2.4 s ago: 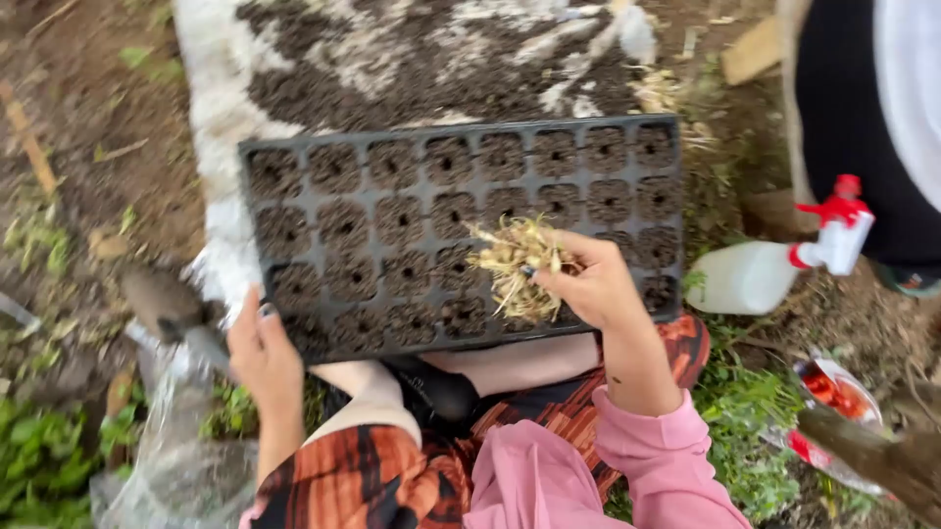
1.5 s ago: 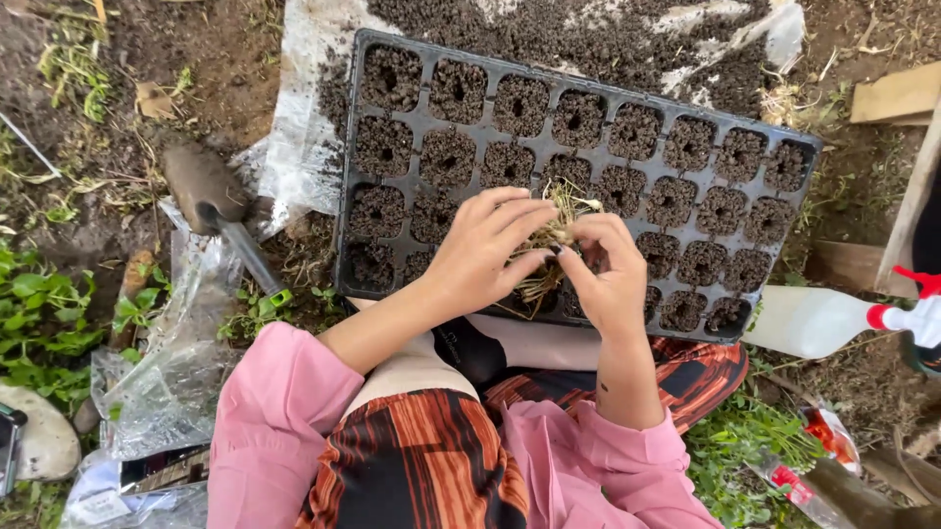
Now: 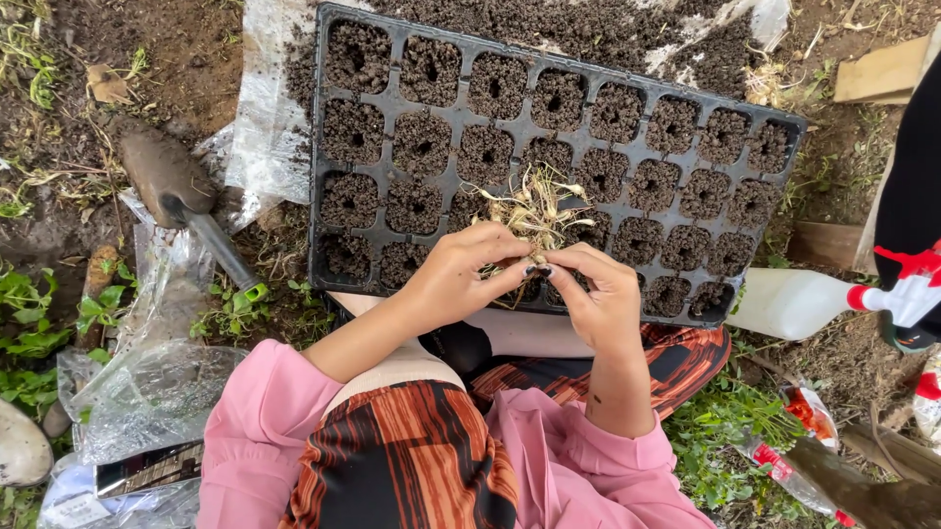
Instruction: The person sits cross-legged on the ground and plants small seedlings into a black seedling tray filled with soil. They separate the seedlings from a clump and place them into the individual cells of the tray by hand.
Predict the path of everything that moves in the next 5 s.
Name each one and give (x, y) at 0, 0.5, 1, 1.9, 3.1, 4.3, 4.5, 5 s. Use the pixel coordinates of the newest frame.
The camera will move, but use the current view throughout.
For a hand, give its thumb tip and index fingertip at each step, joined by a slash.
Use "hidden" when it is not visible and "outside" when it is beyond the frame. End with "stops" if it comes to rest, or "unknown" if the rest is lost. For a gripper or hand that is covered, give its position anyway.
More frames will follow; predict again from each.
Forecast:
small pale seedling: hidden (801, 173) (771, 152) (786, 153) stops
small pale seedling: hidden hidden hidden (539, 258) (742, 142) stops
left hand: (523, 267)/(535, 250) (488, 246)/(494, 230) (481, 241)/(475, 223) (510, 261)/(523, 252) (484, 229)/(497, 227) (540, 267)/(551, 273) (539, 269)/(544, 276) (537, 279)/(542, 286)
right hand: (545, 265)/(538, 262) (805, 199)/(805, 191) (791, 159)/(785, 150) (571, 256)/(563, 245) (617, 205)/(614, 200) (598, 251)/(590, 250) (626, 240)/(609, 231) (596, 258)/(594, 258)

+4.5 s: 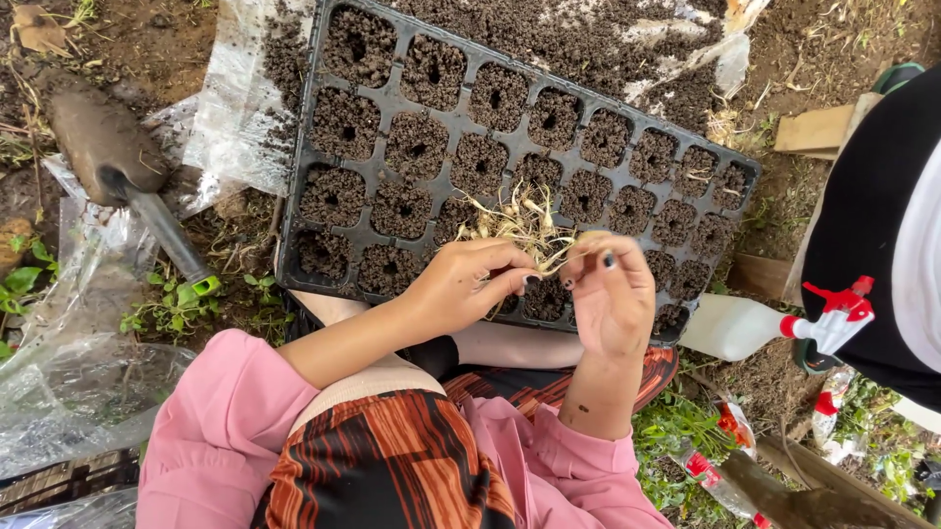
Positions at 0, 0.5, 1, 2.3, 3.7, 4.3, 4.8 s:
small pale seedling: (553, 267) (549, 278) (531, 287) (524, 260) (565, 267) (695, 204) (662, 174)
left hand: (528, 274)/(532, 281) (525, 283)/(529, 291) (521, 286)/(514, 285) (492, 243)/(501, 242) (546, 258)/(550, 262) (441, 223)/(469, 257) (434, 223)/(460, 255)
right hand: (606, 254)/(592, 244) (577, 269)/(575, 269) (536, 283)/(533, 279) (551, 283)/(548, 275) (581, 274)/(580, 268) (718, 213)/(718, 201) (679, 178)/(672, 173)

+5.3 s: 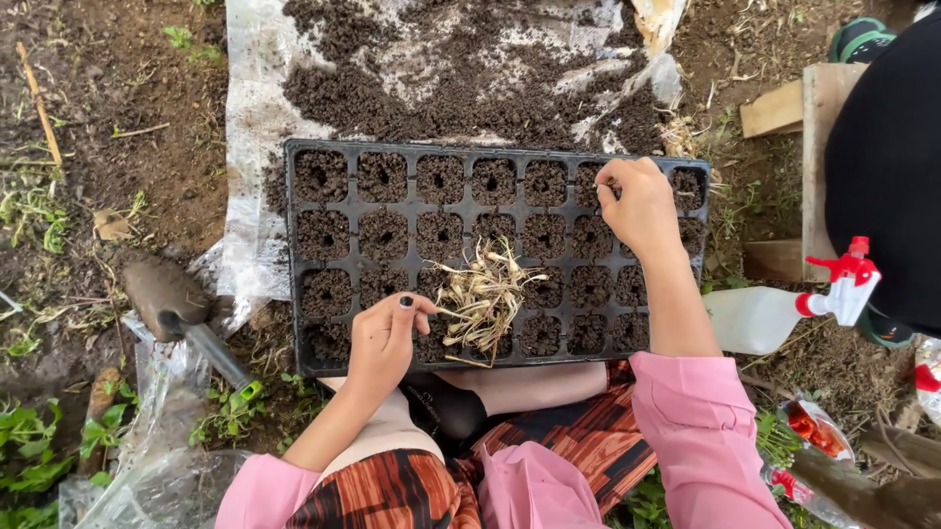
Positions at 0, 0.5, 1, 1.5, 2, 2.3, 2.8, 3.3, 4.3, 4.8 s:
small pale seedling: hidden (500, 259) (556, 227) (552, 186) stops
small pale seedling: hidden hidden hidden hidden hidden hidden (502, 252) (486, 194) (549, 176) (549, 176)
left hand: (405, 294)/(438, 312) (405, 294)/(437, 313) (404, 295)/(433, 315) (404, 300)/(433, 316) (404, 300)/(431, 316) (404, 298)/(430, 317) (402, 300)/(428, 318) (404, 301)/(428, 322) (459, 248)/(470, 237) (492, 270)/(496, 265)
right hand: (605, 187)/(600, 184) (515, 264)/(518, 240) (572, 221)/(564, 207) (569, 188)/(560, 183) (558, 187)/(550, 190) (523, 243)/(513, 241) (521, 254)/(511, 249) (504, 183)/(495, 190) (683, 370)/(640, 372) (690, 353)/(644, 343)

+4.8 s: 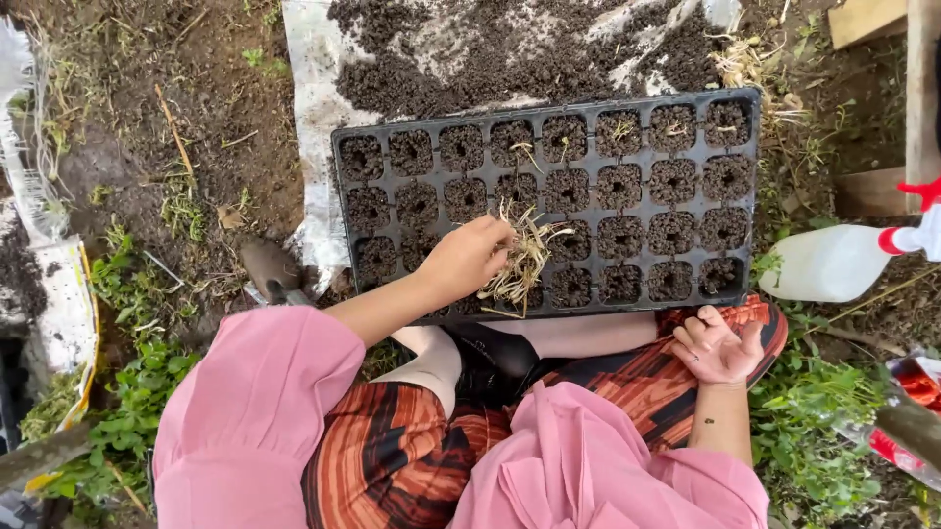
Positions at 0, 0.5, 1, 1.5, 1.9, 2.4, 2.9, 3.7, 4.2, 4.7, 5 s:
small pale seedling: hidden (468, 199) (454, 168) stops
small pale seedling: hidden hidden hidden hidden hidden hidden hidden (490, 252) (421, 186) (411, 173) (405, 167)
left hand: (501, 251)/(506, 245) (458, 208)/(469, 185) (443, 169)/(448, 166) (462, 168)/(467, 153) (531, 275)/(542, 259) (521, 254)/(529, 242) (457, 235)/(460, 239) (488, 257)/(490, 250) (416, 188)/(422, 182) (400, 173)/(403, 169) (401, 172)/(400, 152)

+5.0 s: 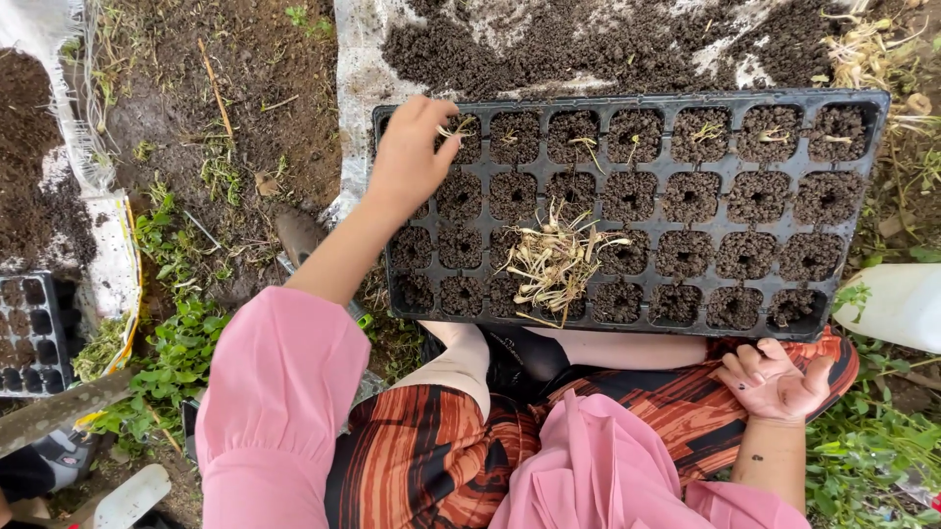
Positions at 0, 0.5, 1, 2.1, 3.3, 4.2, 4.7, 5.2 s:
small pale seedling: (457, 131) (457, 132) (458, 132) (551, 236) (451, 143) (459, 139) stops
left hand: (453, 136)/(454, 113) (430, 132)/(438, 123) (437, 129)/(436, 128) (532, 246)/(543, 245) (437, 141)/(444, 136) (483, 171)/(496, 166) (533, 256)/(544, 246) (540, 254)/(543, 249)
right hand: (827, 358)/(766, 347) (827, 360)/(766, 347) (827, 357)/(766, 347) (581, 244)/(571, 220) (638, 255)/(631, 231) (578, 257)/(567, 245) (566, 259)/(560, 252) (566, 257)/(559, 245)

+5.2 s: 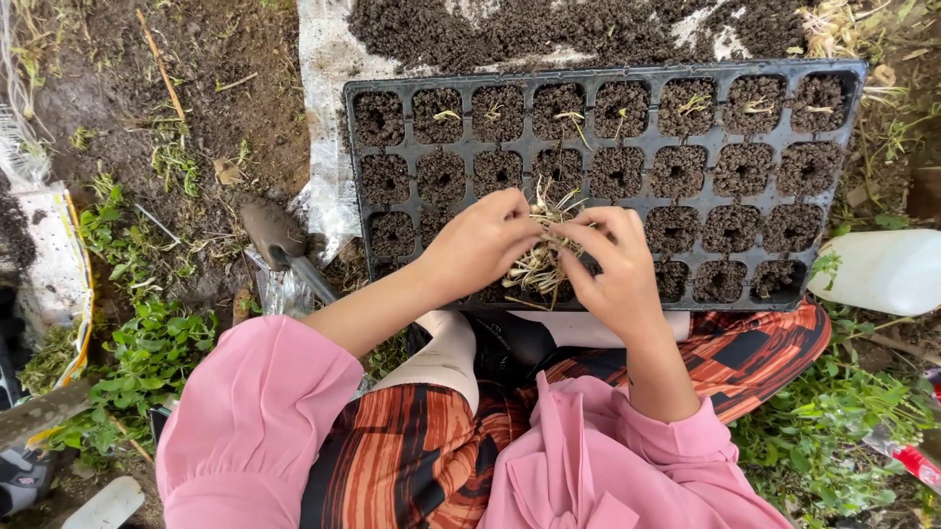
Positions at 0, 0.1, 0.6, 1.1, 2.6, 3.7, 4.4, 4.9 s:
small pale seedling: (544, 234) (527, 214) (380, 118) hidden (377, 118) stops
small pale seedling: hidden hidden hidden hidden (566, 253) (531, 273) (443, 179) hidden
left hand: (532, 238)/(535, 233) (515, 213)/(525, 211) (366, 122)/(371, 114) (375, 121)/(375, 124) (361, 187)/(365, 177) (521, 277)/(520, 275) (433, 179)/(442, 176) (460, 198)/(466, 179)
right hand: (559, 240)/(552, 229) (577, 245)/(569, 228) (625, 252)/(621, 231) (561, 274)/(558, 262) (583, 251)/(580, 251) (535, 274)/(535, 265) (561, 251)/(553, 246) (537, 234)/(527, 233)

